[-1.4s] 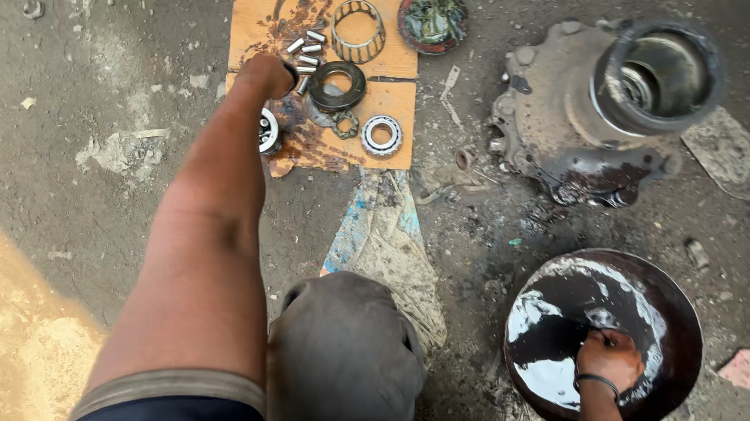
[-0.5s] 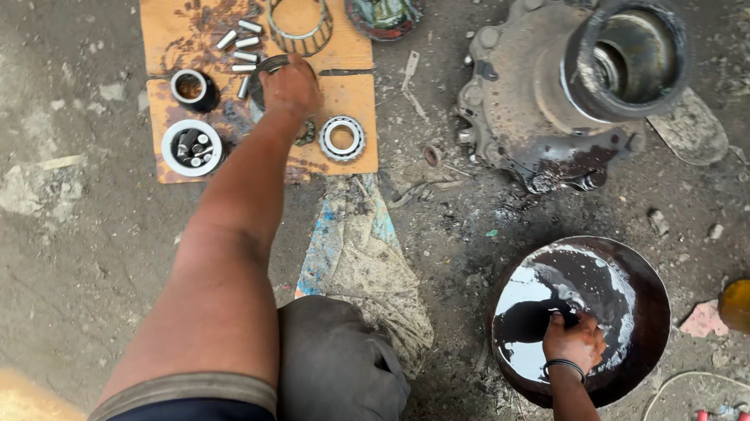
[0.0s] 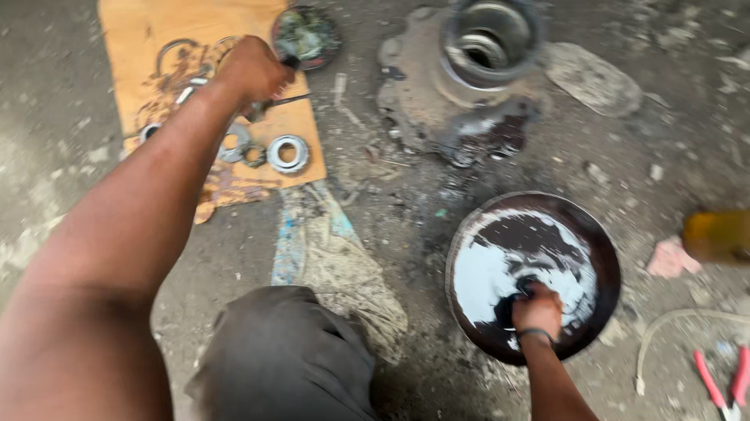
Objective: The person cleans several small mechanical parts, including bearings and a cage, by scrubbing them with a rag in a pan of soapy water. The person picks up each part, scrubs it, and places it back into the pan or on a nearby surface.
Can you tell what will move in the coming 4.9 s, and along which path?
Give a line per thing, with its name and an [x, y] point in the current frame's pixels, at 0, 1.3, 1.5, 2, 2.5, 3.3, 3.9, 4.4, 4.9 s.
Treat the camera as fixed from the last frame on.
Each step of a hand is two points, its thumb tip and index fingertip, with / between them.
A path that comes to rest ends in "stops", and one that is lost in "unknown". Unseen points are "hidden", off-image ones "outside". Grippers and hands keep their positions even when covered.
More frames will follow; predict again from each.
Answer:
large dark metal ring: [270, 89] [492, 283] [492, 283] [492, 283] [492, 283] [492, 283] [492, 283] [492, 283] hidden
small notched lock nut: [254, 154] [254, 154] [254, 154] [258, 161] [447, 218] [536, 270] stops
flat grey metal washer: [233, 143] [233, 143] [233, 143] [233, 143] [233, 143] [241, 146] [243, 147] [244, 151] [288, 136]
left hand: [289, 82]/[274, 90] [482, 177]/[485, 176] [365, 142]/[364, 138] [246, 151]/[233, 147] [450, 218]/[448, 200] [247, 163]/[240, 150] [267, 164]/[237, 147] [253, 149]/[246, 162] [273, 124]/[288, 127]
right hand: [520, 297]/[532, 283] [503, 286]/[518, 278] [512, 287]/[529, 278] [527, 272]/[540, 264] [451, 215]/[453, 203] [542, 269]/[554, 255] [557, 258]/[566, 257] [565, 256]/[571, 254] [544, 249]/[547, 241]

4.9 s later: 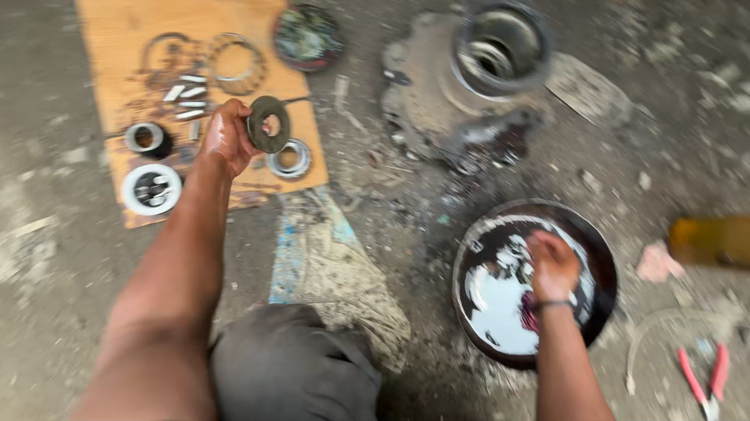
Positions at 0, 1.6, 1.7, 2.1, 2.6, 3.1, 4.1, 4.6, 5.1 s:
flat grey metal washer: [268, 124] [492, 276] stops
slotted metal bearing cage: [236, 64] hidden [330, 81] [516, 281] [501, 280] [500, 285] [523, 325] [473, 298] [481, 306]
wet dark red rag: [530, 311] [506, 320] [506, 312] [488, 307] [504, 287] [509, 286] [522, 287] [482, 309] [478, 304]
right hand: [533, 243]/[534, 235] [525, 309]/[539, 304] [513, 313]/[526, 308] [500, 313]/[508, 306] [492, 301]/[506, 288] [513, 278]/[511, 261] [535, 274]/[544, 277] [489, 314]/[501, 301] [490, 297]/[487, 290]

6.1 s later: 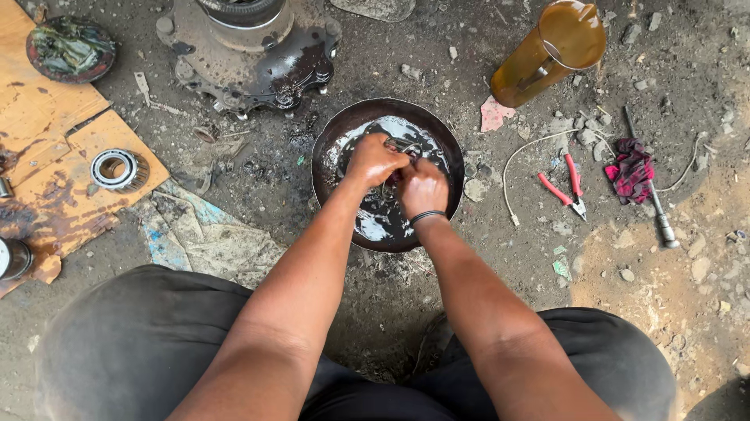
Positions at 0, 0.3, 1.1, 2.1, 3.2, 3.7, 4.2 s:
slotted metal bearing cage: [391, 158] [397, 155] [371, 191] [393, 161] [378, 177] [379, 179] [388, 179]
wet dark red rag: [398, 179] [400, 184] [405, 196] hidden [390, 198] [400, 207] hidden
left hand: [403, 159]/[390, 152] [399, 161]/[390, 149] [371, 180]/[362, 170] [395, 162]/[380, 156] [385, 167]/[366, 153] [377, 172]/[367, 161] [386, 177]/[388, 167]
right hand: [406, 179]/[403, 174] [381, 190]/[379, 189] [411, 210]/[410, 200] [393, 179]/[394, 170] [403, 217]/[409, 201] [401, 205]/[408, 198] [398, 171]/[390, 157]

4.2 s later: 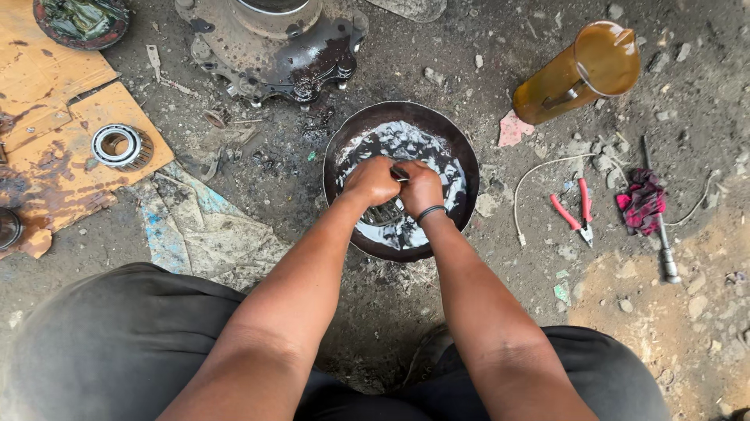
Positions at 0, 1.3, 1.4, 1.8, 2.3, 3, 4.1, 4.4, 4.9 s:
slotted metal bearing cage: [390, 187] [376, 192] [380, 191] [381, 182] [368, 192] [393, 171] [393, 175] [380, 187] [379, 190]
wet dark red rag: hidden [440, 196] [429, 201] [432, 191] [385, 170] [411, 184] [387, 210] [414, 202] [414, 215]
left hand: [388, 185]/[391, 175] [375, 178]/[366, 173] [375, 176]/[368, 173] [376, 175]/[365, 169] [384, 157]/[369, 169] [413, 172]/[385, 155] [406, 175]/[380, 158] [385, 168]/[365, 163] [360, 181]/[360, 163]
right hand: [402, 180]/[395, 166] [436, 204]/[445, 192] [426, 217]/[439, 196] [421, 215]/[437, 199] [379, 186]/[381, 172] [383, 188]/[380, 195] [384, 188]/[382, 199] [424, 191]/[425, 204] [413, 216]/[428, 214]

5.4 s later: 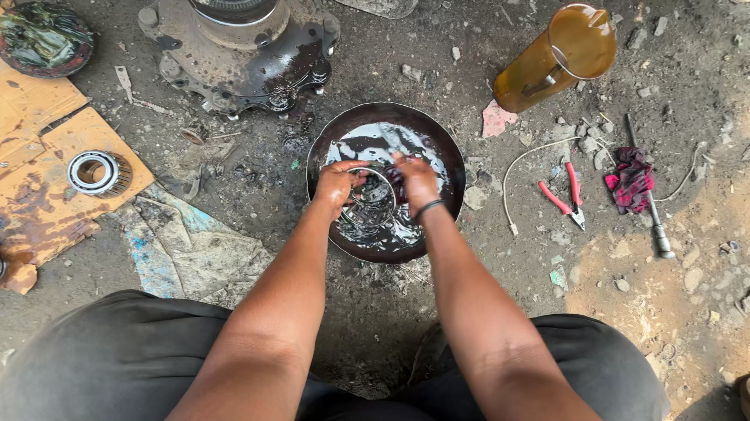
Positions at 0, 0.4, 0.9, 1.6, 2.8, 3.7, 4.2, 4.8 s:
slotted metal bearing cage: [368, 196] [372, 189] [372, 168] [360, 184] [366, 187] [368, 185] [358, 185] [398, 206]
wet dark red rag: [397, 178] [397, 172] [404, 180] [412, 189] hidden [408, 192] [393, 171] [407, 171]
left hand: [353, 179]/[365, 166] [358, 175]/[353, 160] [394, 163]/[382, 176] [345, 143]/[362, 168] [382, 143]/[387, 156] [362, 166]/[372, 177] [344, 137]/[368, 157] [412, 169]/[415, 193]
right hand: [398, 158]/[398, 165] [394, 162]/[392, 167] [409, 164]/[393, 168] [408, 199]/[426, 192] [388, 154]/[383, 151] [410, 208]/[421, 192] [402, 157]/[397, 156] [408, 155]/[413, 155]

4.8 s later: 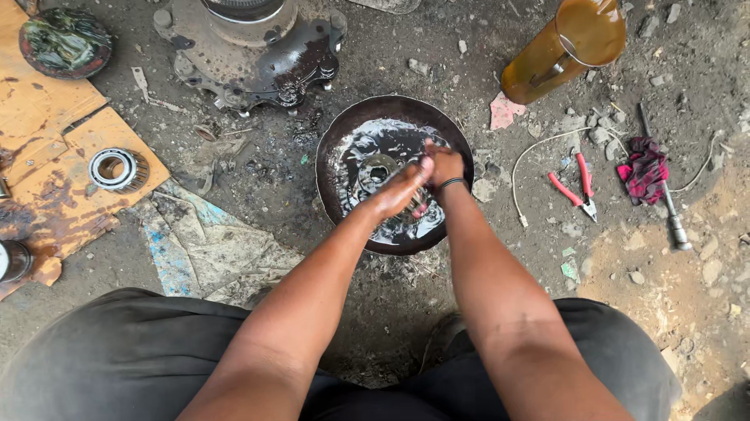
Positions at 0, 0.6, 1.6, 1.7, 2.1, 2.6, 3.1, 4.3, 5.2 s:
slotted metal bearing cage: [410, 199] [400, 193] [408, 181] [405, 186] [378, 178] [379, 179] [394, 179] [383, 167] [370, 179]
wet dark red rag: [420, 167] hidden [422, 175] [421, 178] [401, 207] [414, 186] [407, 151] [392, 168] [431, 182]
left hand: [425, 162]/[427, 187] [407, 155]/[415, 183] [408, 201]/[400, 178] [402, 198]/[395, 177] [380, 187]/[366, 160] [366, 182]/[363, 153] [390, 189]/[388, 170] [380, 154]/[367, 158] [349, 158]/[346, 155]
right hand: [420, 151]/[425, 151] [396, 153]/[399, 153] [411, 148]/[407, 153] [422, 151]/[421, 155] [400, 214]/[409, 203] [409, 184]/[412, 179] [404, 150]/[409, 152] [400, 147]/[397, 163] [417, 206]/[426, 189]

